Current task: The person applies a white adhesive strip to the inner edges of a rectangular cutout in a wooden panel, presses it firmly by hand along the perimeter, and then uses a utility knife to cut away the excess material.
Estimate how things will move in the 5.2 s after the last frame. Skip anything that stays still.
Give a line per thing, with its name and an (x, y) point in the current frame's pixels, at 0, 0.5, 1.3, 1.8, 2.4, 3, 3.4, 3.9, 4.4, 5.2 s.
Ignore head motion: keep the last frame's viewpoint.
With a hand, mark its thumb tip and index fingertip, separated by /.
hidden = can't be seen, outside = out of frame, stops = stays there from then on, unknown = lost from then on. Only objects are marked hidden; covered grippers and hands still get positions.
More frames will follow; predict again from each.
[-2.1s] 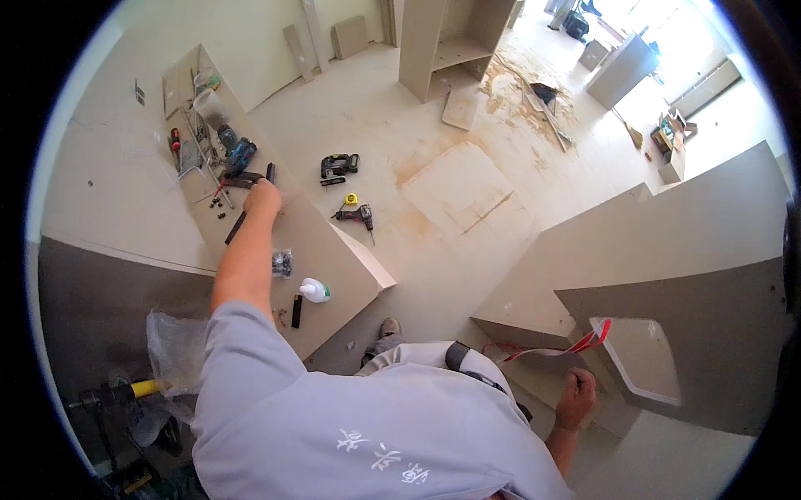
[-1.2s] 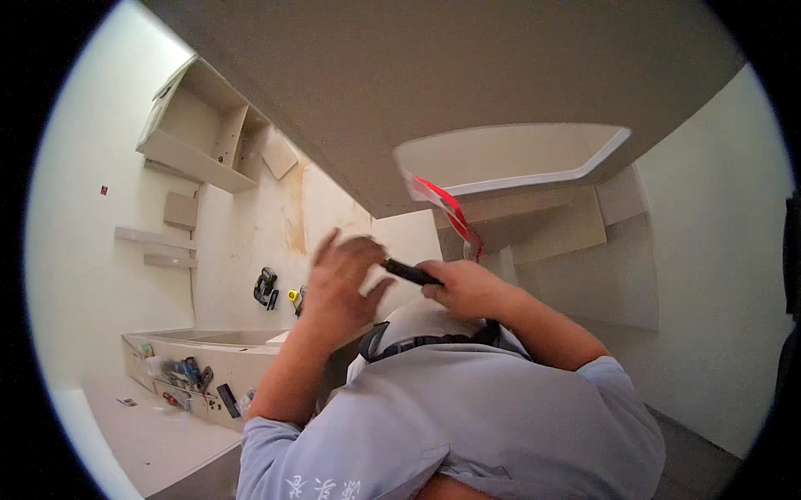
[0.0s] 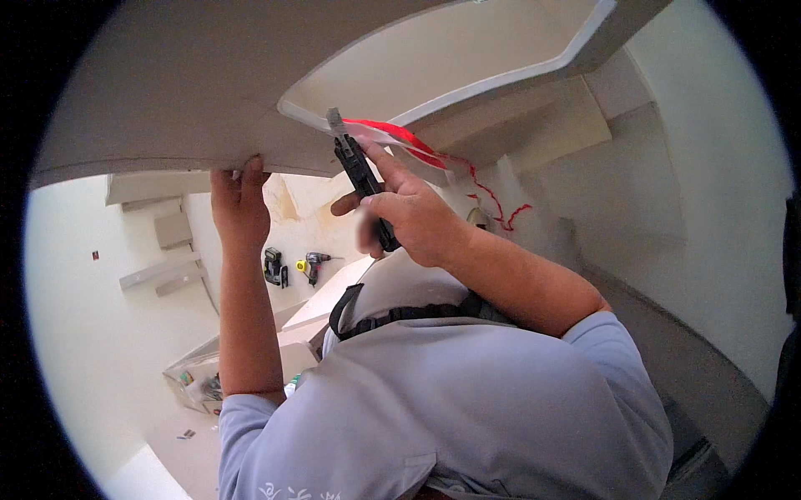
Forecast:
black utility knife: (363, 179) (359, 176) (356, 169) (356, 167) (401, 143) (379, 118) (380, 123) (468, 155) (492, 175) (492, 176)
white adhesive strip with red backing: (416, 147) (416, 147) (416, 147) (416, 147) (372, 140) (358, 144) (357, 149) (445, 176) (472, 193) (472, 192)
left hand: (252, 160)/(241, 146) (253, 159)/(241, 145) (265, 165)/(255, 155) (265, 166)/(253, 156) (304, 150)/(227, 152) (312, 124)/(216, 162) (300, 121)/(208, 159) (316, 126)/(211, 169) (322, 132)/(224, 180) (321, 127)/(224, 172)
right hand: (368, 203)/(360, 145) (363, 201)/(359, 144) (361, 191)/(358, 142) (362, 190)/(357, 141) (398, 169)/(390, 157) (366, 142)/(380, 140) (367, 148)/(379, 147) (459, 178)/(469, 176) (483, 198)/(490, 192) (483, 197)/(488, 188)

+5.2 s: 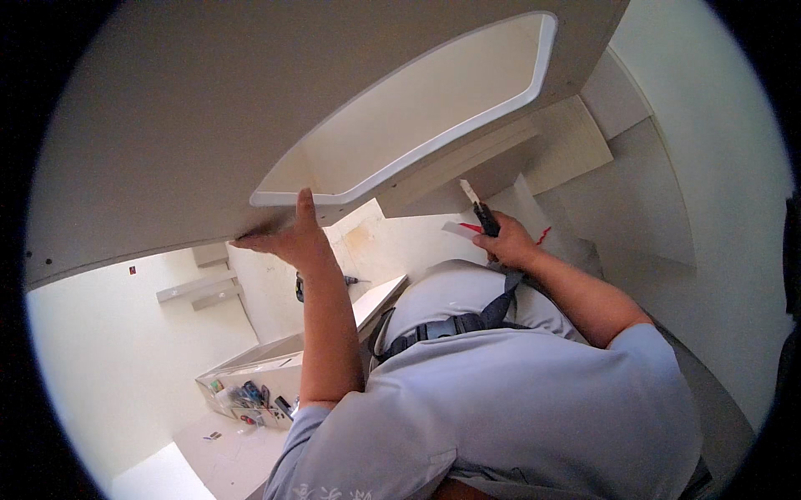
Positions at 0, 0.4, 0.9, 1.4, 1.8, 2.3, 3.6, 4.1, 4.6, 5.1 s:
black utility knife: (484, 217) (481, 212) (495, 215) (523, 239) (544, 313) (647, 492) (570, 379) (604, 328) (520, 259) (399, 181)
white adhesive strip with red backing: (469, 231) (469, 224) (485, 219) (501, 234) (520, 266) (607, 384) (616, 370) (616, 370) hidden hidden
left hand: (309, 194)/(234, 235) (315, 186)/(235, 236) (312, 207)/(256, 217) (317, 199)/(290, 193) (404, 268)/(402, 255) (395, 272)/(396, 264) (445, 287)/(445, 279) (450, 292)/(450, 275) (388, 265)/(385, 248) (108, 248)/(91, 243)
right hand: (474, 240)/(482, 229) (472, 236)/(481, 227) (484, 239)/(491, 222) (505, 257)/(518, 246) (529, 321)/(541, 316) (646, 482)/(646, 488) (566, 377)/(565, 377) (599, 332)/(598, 325) (516, 275)/(521, 247) (423, 189)/(406, 165)

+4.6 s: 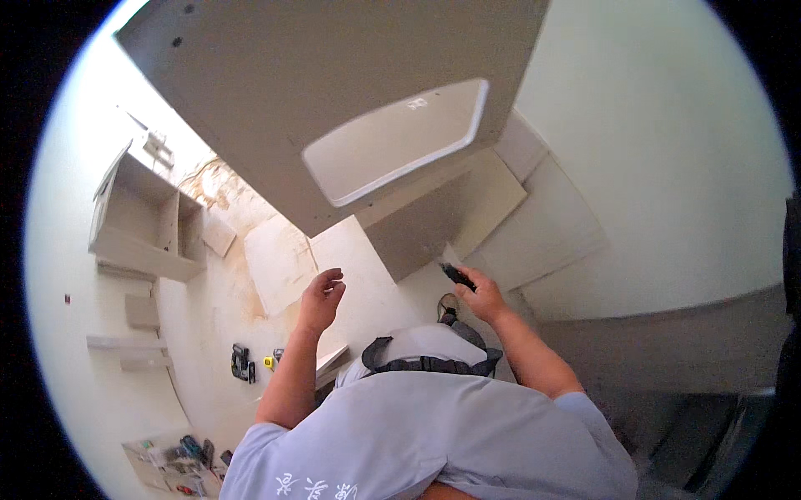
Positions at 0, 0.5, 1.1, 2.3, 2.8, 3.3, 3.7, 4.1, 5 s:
black utility knife: (458, 276) (369, 190) (337, 178) (330, 177) (329, 176) (343, 168) (344, 162) (360, 164) (389, 159)
thin white edge-strip sliver: hidden hidden hidden hidden (326, 186) (313, 172) (316, 165) (326, 172) (343, 168)
left hand: (341, 286)/(338, 273) (135, 133)/(111, 128) (122, 41)/(123, 25) unknown
right hand: (456, 290)/(458, 267) (385, 198)/(376, 176) (350, 188)/(343, 164) (340, 190)/(339, 162) (340, 189)/(339, 161) (350, 184)/(354, 155) (353, 178)/(357, 150) (366, 178)/(371, 152) (387, 171)/(396, 150)

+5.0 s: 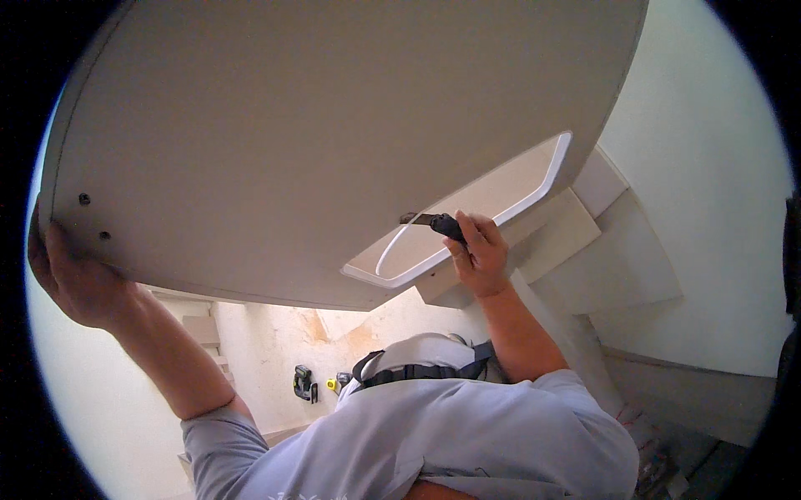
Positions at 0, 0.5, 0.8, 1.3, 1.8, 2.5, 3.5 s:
black utility knife: (446, 226) (468, 216) (460, 212) (485, 203) (506, 192) (525, 174) (538, 166)
thin white edge-strip sliver: (389, 244) (416, 232) (413, 228) (441, 206) (476, 194) (503, 200) (511, 174)
left hand: (45, 236)/(45, 206) (50, 247)/(43, 224) (50, 253)/(45, 232) (61, 249)/(50, 231) (63, 239)/(50, 230) (50, 246)/(47, 220) (59, 245)/(53, 221)
right hand: (444, 239)/(454, 215) (464, 230)/(478, 203) (460, 227)/(473, 200) (481, 217)/(497, 192) (498, 205)/(516, 182) (512, 188)/(531, 168) (525, 179)/(540, 165)

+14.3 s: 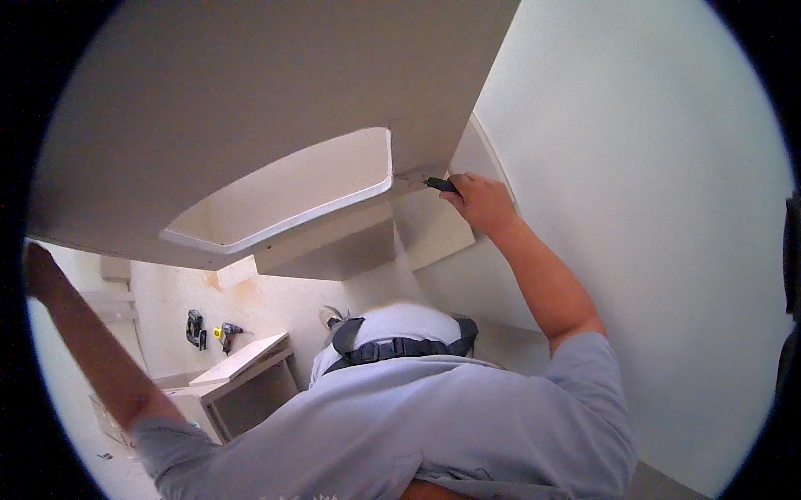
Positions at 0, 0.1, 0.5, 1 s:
black utility knife: (441, 185) (447, 182) (455, 180) (423, 185)
right hand: (446, 195)/(455, 186) (448, 193)/(459, 183) (456, 188)/(467, 178) (428, 194)/(441, 185)

